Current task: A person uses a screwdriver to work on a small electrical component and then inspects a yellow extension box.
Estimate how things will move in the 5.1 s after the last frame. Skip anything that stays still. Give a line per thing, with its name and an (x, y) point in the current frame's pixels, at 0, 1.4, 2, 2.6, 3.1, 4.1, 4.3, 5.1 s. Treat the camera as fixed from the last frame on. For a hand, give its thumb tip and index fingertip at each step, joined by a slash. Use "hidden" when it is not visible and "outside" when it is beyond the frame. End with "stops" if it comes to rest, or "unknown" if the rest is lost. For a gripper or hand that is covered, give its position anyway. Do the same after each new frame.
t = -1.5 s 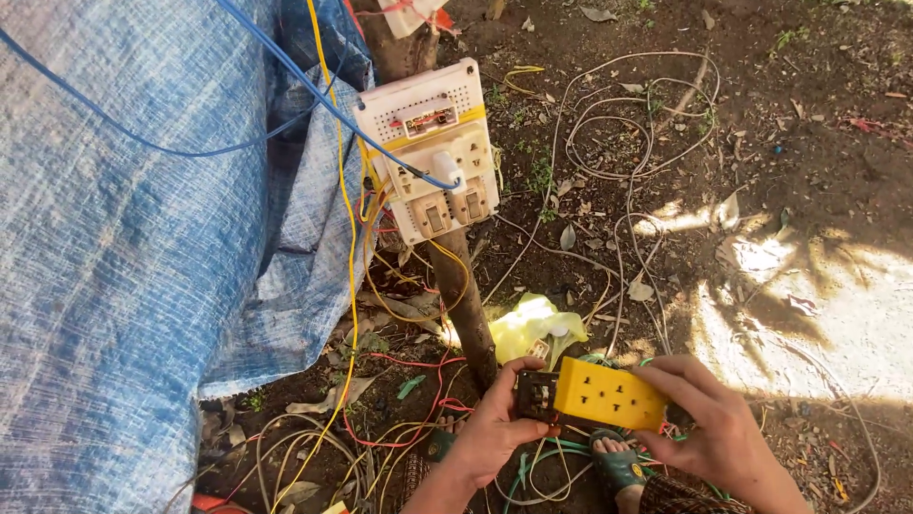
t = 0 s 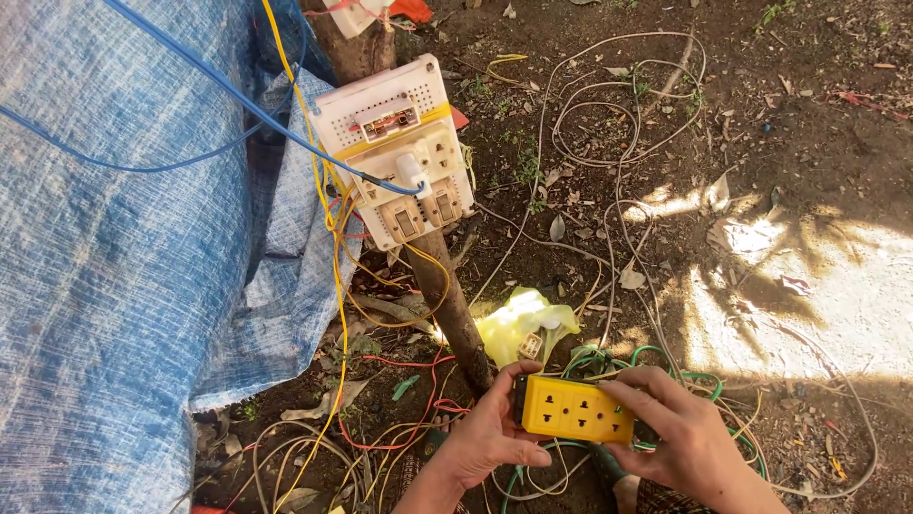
yellow extension box cover: (578, 410) (574, 411) (567, 410) (568, 410) (563, 391) (588, 361) (588, 360) (596, 393)
black extension box base: (525, 400) (521, 397) (550, 380) (551, 380) (549, 416) (575, 392) (575, 391) (595, 422)
left hand: (542, 463)/(539, 362) (542, 459)/(539, 364) (542, 450)/(538, 366) (544, 448)/(539, 367) (522, 391)/(531, 364) (514, 357)/(545, 350) (516, 359)/(544, 347) (524, 360)/(551, 369)
right hand: (616, 443)/(604, 382) (611, 442)/(600, 385) (605, 442)/(594, 387) (603, 442)/(594, 386) (588, 430)/(587, 367) (624, 372)/(605, 352) (626, 373)/(605, 351) (643, 416)/(629, 358)

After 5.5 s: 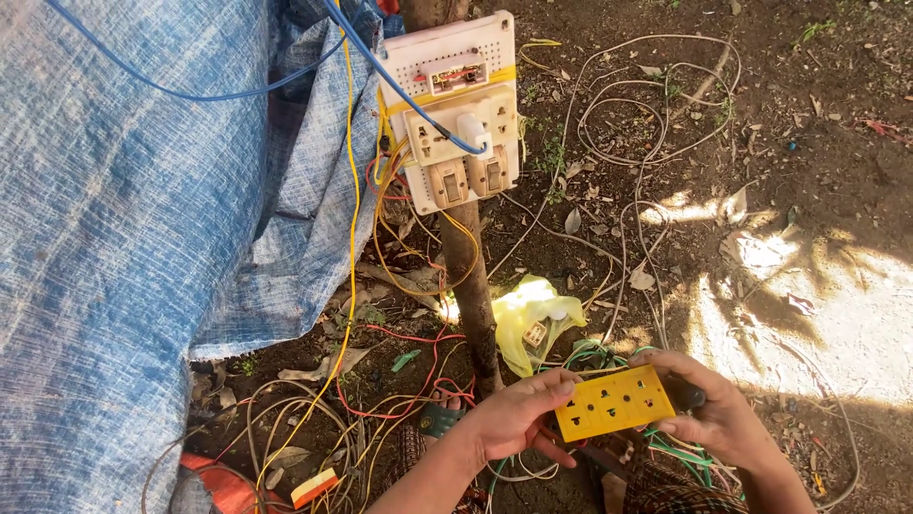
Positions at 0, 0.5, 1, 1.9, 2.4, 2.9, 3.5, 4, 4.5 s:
yellow extension box cover: (613, 403) (589, 349) (579, 350) (599, 391) (596, 388) (607, 371) (610, 361) (606, 362) (596, 377)
black extension box base: (682, 393) (611, 388) (610, 387) (570, 360) (563, 357) (593, 396) (601, 389) (598, 386) (582, 397)
left hand: (569, 384)/(583, 389) (559, 360)/(565, 353) (578, 380)/(589, 345) (536, 348)/(566, 346) (552, 365)/(563, 347) (541, 352)/(567, 348) (543, 344)/(569, 339) (544, 340)/(570, 334) (558, 367)/(563, 340)
right hand: (656, 428)/(641, 366) (606, 392)/(628, 331) (583, 398)/(609, 335) (628, 426)/(620, 359) (623, 423)/(619, 355) (637, 398)/(619, 357) (640, 380)/(623, 349) (640, 391)/(626, 352) (618, 414)/(618, 367)

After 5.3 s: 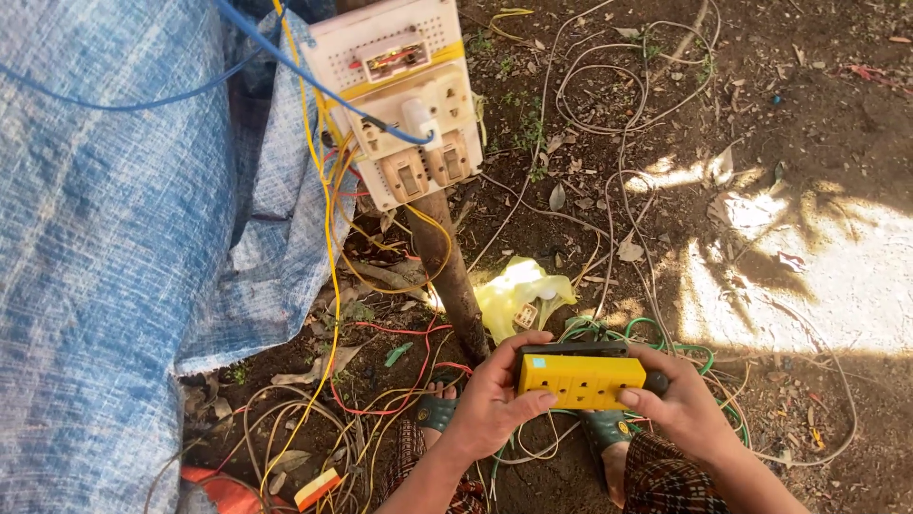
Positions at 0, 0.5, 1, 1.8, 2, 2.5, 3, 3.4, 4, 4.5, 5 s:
yellow extension box cover: (582, 383) (579, 397) (574, 408) (567, 392) (565, 386) (550, 359) (553, 367) (566, 370) (560, 356) (560, 367) (564, 375)
black extension box base: (578, 350) (578, 368) (575, 382) (567, 361) (565, 355) (549, 388) (551, 394) (567, 396) (558, 382) (558, 393) (560, 402)
left hand: (553, 403)/(551, 338) (548, 425)/(554, 358) (541, 438)/(550, 373) (538, 412)/(544, 353) (538, 396)/(542, 347) (520, 352)/(529, 349) (525, 360)/(531, 339) (532, 357)/(540, 339) (519, 336)/(534, 333) (534, 347)/(538, 334) (537, 351)/(546, 348)
right hand: (618, 396)/(604, 359) (613, 419)/(605, 380) (611, 432)/(608, 398) (601, 397)/(599, 385) (600, 384)/(598, 385) (591, 364)/(574, 356) (590, 382)/(574, 361) (599, 366)/(583, 327) (582, 374)/(575, 344) (581, 412)/(575, 359) (589, 398)/(579, 366)

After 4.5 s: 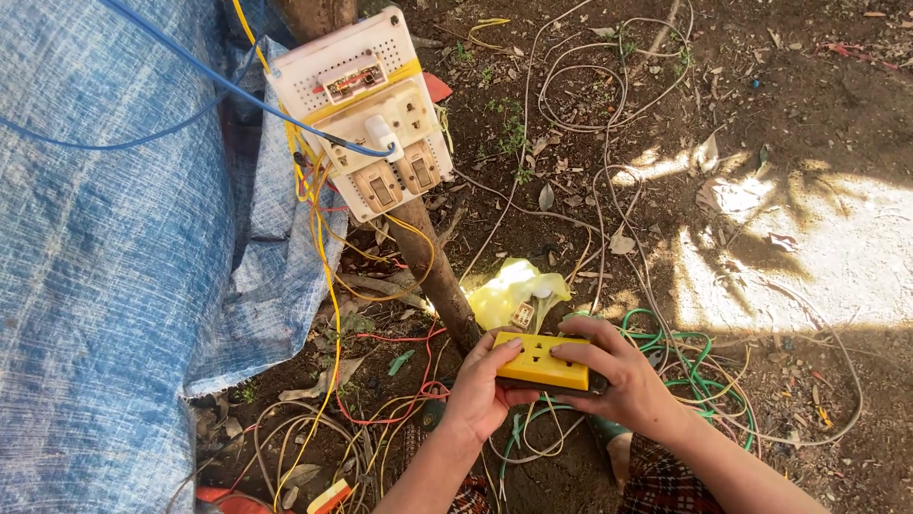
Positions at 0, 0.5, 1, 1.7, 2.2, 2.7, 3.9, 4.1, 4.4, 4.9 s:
yellow extension box cover: (542, 361) (546, 369) (568, 351) (583, 362) (593, 365) (586, 365) (581, 364) (584, 363) (588, 374) (589, 377)
black extension box base: (542, 387) (545, 395) (569, 372) (583, 387) (596, 393) (591, 391) (585, 402) (589, 404) stops
left hand: (516, 344)/(522, 331) (520, 348)/(531, 345) (537, 381)/(521, 321) (530, 375)/(520, 358) (534, 382)/(525, 382) (528, 378)/(522, 372) (543, 389)/(535, 392) (545, 396)/(539, 399) (551, 406)/(544, 410) (553, 405)/(546, 411)
right hand: (565, 403)/(554, 352) (572, 389)/(557, 358) (578, 382)/(582, 339) (587, 398)/(597, 348) (607, 401)/(609, 353) (601, 418)/(596, 357) (618, 379)/(575, 353) (622, 380)/(580, 352) (632, 394)/(588, 361) (632, 393)/(589, 366)

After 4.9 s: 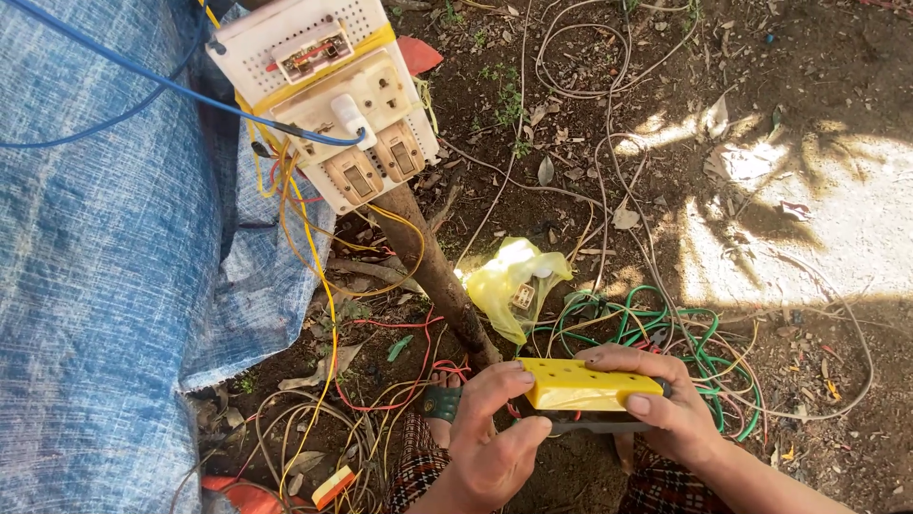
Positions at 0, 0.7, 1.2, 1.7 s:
yellow extension box cover: (589, 385) (572, 363) (572, 386) (578, 391)
black extension box base: (589, 421) (572, 389) (572, 413) (573, 424)
left hand: (551, 417)/(543, 426) (533, 384)/(517, 336) (537, 398)/(532, 366) (528, 441)/(509, 323)
right hand: (635, 402)/(590, 370) (591, 409)/(582, 347) (593, 410)/(588, 364) (595, 404)/(596, 373)

